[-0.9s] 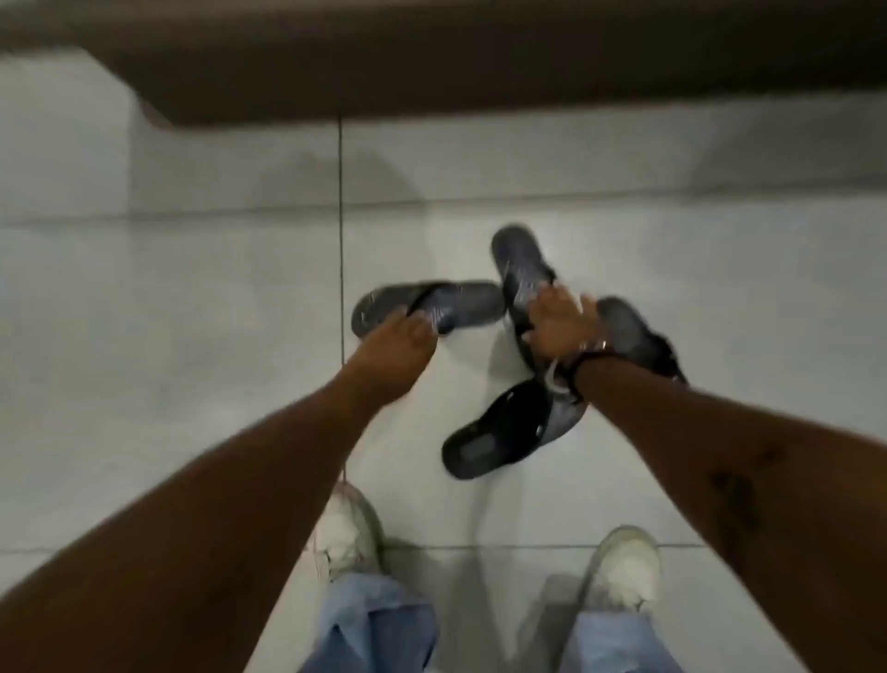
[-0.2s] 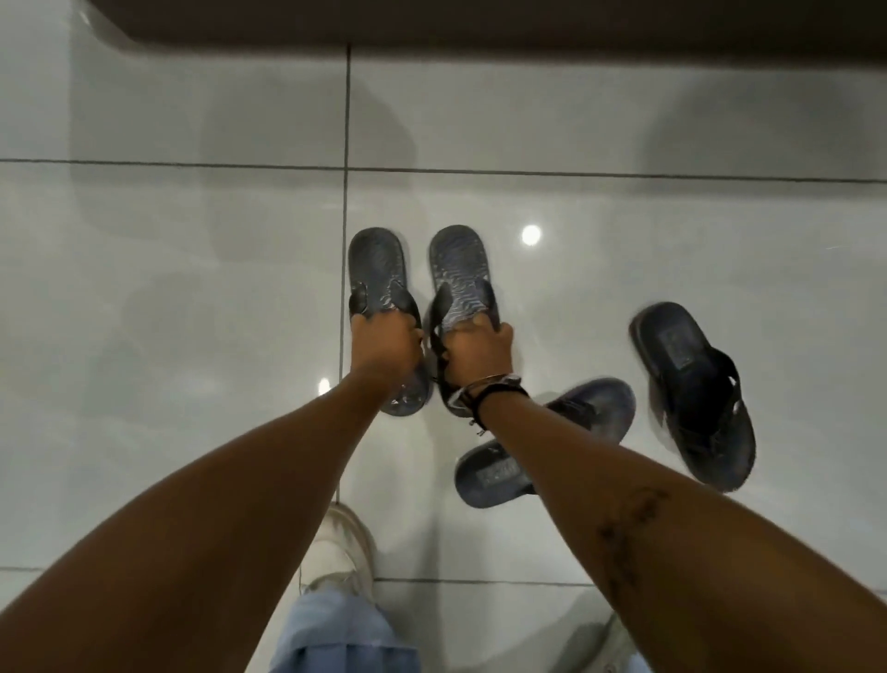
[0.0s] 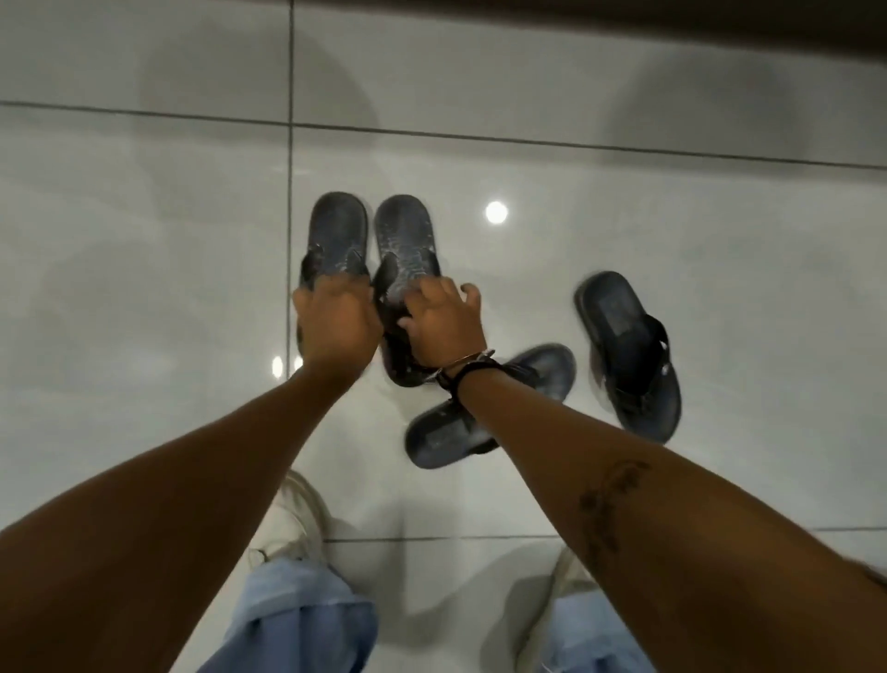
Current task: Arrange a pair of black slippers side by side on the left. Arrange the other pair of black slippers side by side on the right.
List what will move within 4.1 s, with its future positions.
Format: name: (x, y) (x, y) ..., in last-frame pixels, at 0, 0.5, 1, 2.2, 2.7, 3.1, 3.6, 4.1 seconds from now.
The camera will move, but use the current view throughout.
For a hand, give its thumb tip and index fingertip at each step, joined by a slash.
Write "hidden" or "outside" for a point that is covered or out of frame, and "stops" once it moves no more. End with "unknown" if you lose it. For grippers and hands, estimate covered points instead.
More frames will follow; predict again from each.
black flip-flop with worn patterned sole: (335, 284) (339, 289) (339, 289) (290, 258) (244, 219) (267, 231) (298, 247) (332, 264)
black flip-flop with worn patterned sole: (407, 289) (413, 290) (413, 290) (361, 260) (316, 225) (336, 228) (366, 233) (366, 233)
black flip-flop with heel logo: (491, 405) (502, 404) (645, 373) (638, 353) (638, 353) (649, 359) (680, 332) (712, 258)
black flip-flop with heel logo: (631, 357) (643, 358) (723, 360) (711, 355) (711, 355) (711, 355) (735, 321) (765, 253)
left hand: (362, 298)/(366, 308) (527, 379)/(512, 380) (660, 419)/(651, 411) (336, 229)/(314, 239) (304, 187)/(269, 204) unknown
right hand: (408, 326)/(408, 302) (651, 418)/(639, 412) (718, 403)/(700, 393) (469, 343)/(506, 286) (458, 342)/(505, 286) (631, 341)/(658, 327) (709, 350)/(723, 357) (746, 263)/(750, 270)

